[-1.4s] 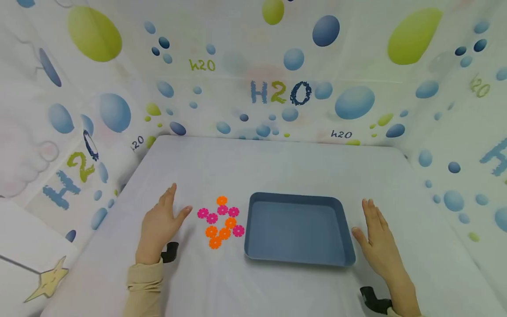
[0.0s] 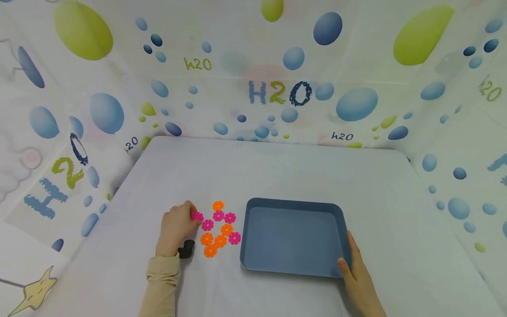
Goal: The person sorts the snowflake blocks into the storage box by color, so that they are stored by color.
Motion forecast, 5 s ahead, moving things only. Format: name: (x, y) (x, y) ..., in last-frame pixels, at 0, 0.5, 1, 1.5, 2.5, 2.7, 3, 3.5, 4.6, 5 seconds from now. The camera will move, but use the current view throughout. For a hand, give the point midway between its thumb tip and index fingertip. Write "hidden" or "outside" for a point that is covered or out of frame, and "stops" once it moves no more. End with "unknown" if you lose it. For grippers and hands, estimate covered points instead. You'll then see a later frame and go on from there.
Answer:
pink snowflake block: (197, 217) (228, 200) (298, 205) (324, 216) (324, 220) stops
pink snowflake block: (208, 225) (208, 225) (208, 225) (208, 225) (208, 225) (208, 225) (208, 225) hidden (207, 220) (215, 210)
left hand: (190, 218) (221, 195) (290, 201) (317, 211) (314, 207) (307, 197) (267, 186) (203, 209) (200, 219) (207, 206)

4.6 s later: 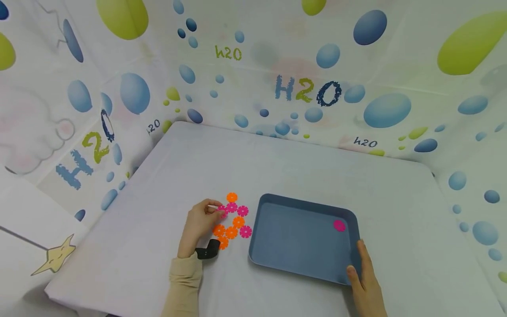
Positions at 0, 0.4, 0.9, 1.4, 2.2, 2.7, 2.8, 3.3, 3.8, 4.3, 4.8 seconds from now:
pink snowflake block: (223, 211) (231, 203) (289, 192) (321, 214) (324, 222) stops
left hand: (215, 210) (224, 197) (280, 185) (313, 207) (316, 213) (315, 208) (313, 203) (252, 182) (228, 200) (226, 207) (224, 209)

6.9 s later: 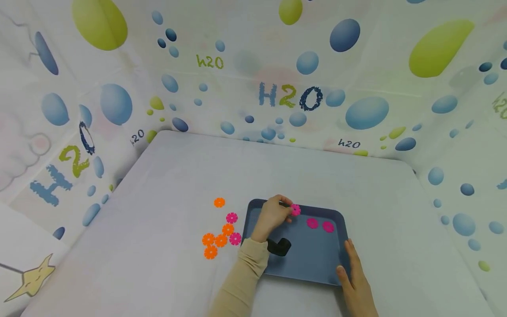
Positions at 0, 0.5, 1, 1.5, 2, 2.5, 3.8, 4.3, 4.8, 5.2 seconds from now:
pink snowflake block: (295, 210) (296, 219) stops
pink snowflake block: (231, 217) (231, 217) (231, 217) (231, 217) (231, 217) (231, 217) (230, 207) (255, 187) (280, 204) (288, 215)
left hand: (287, 206) (290, 215) (290, 215) (281, 200) (232, 196) (228, 212) (224, 205) (248, 182) (274, 197) (282, 210)

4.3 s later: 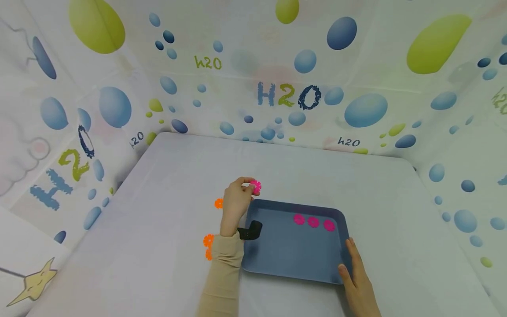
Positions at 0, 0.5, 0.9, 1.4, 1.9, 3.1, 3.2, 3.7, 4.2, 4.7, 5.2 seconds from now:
pink snowflake block: (255, 187) (281, 204) (288, 215) (286, 216) stops
pink snowflake block: (236, 239) (236, 239) (236, 239) (236, 239) (236, 239) (238, 238) (238, 238) (233, 238) (246, 204) (271, 208) (272, 213)
left hand: (247, 182) (274, 197) (283, 209) (280, 212) (277, 205) (232, 236) (231, 237) (227, 236) (240, 198) (262, 203) (263, 210)

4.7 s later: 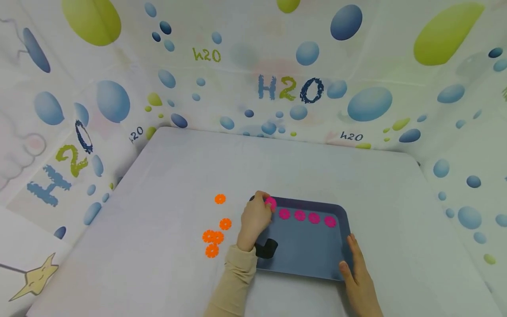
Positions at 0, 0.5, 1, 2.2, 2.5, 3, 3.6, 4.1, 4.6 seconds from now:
orange snowflake block: (225, 225) (225, 225) (225, 225) (225, 225) (226, 223) (225, 222) (225, 222) (221, 218) (214, 209)
left hand: (263, 199) (263, 206) (262, 207) (219, 216) (220, 224) (220, 225) (219, 225) (216, 220) (208, 208)

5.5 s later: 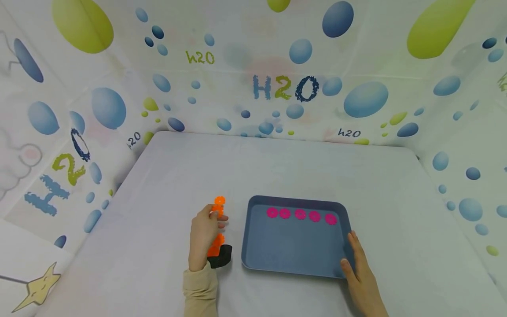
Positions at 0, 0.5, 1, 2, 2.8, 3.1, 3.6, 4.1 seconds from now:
orange snowflake block: (218, 210) (240, 201) (298, 205) (331, 232) stops
left hand: (212, 209) (236, 199) (294, 204) (326, 230) (315, 213) (282, 190) (228, 186) (211, 195)

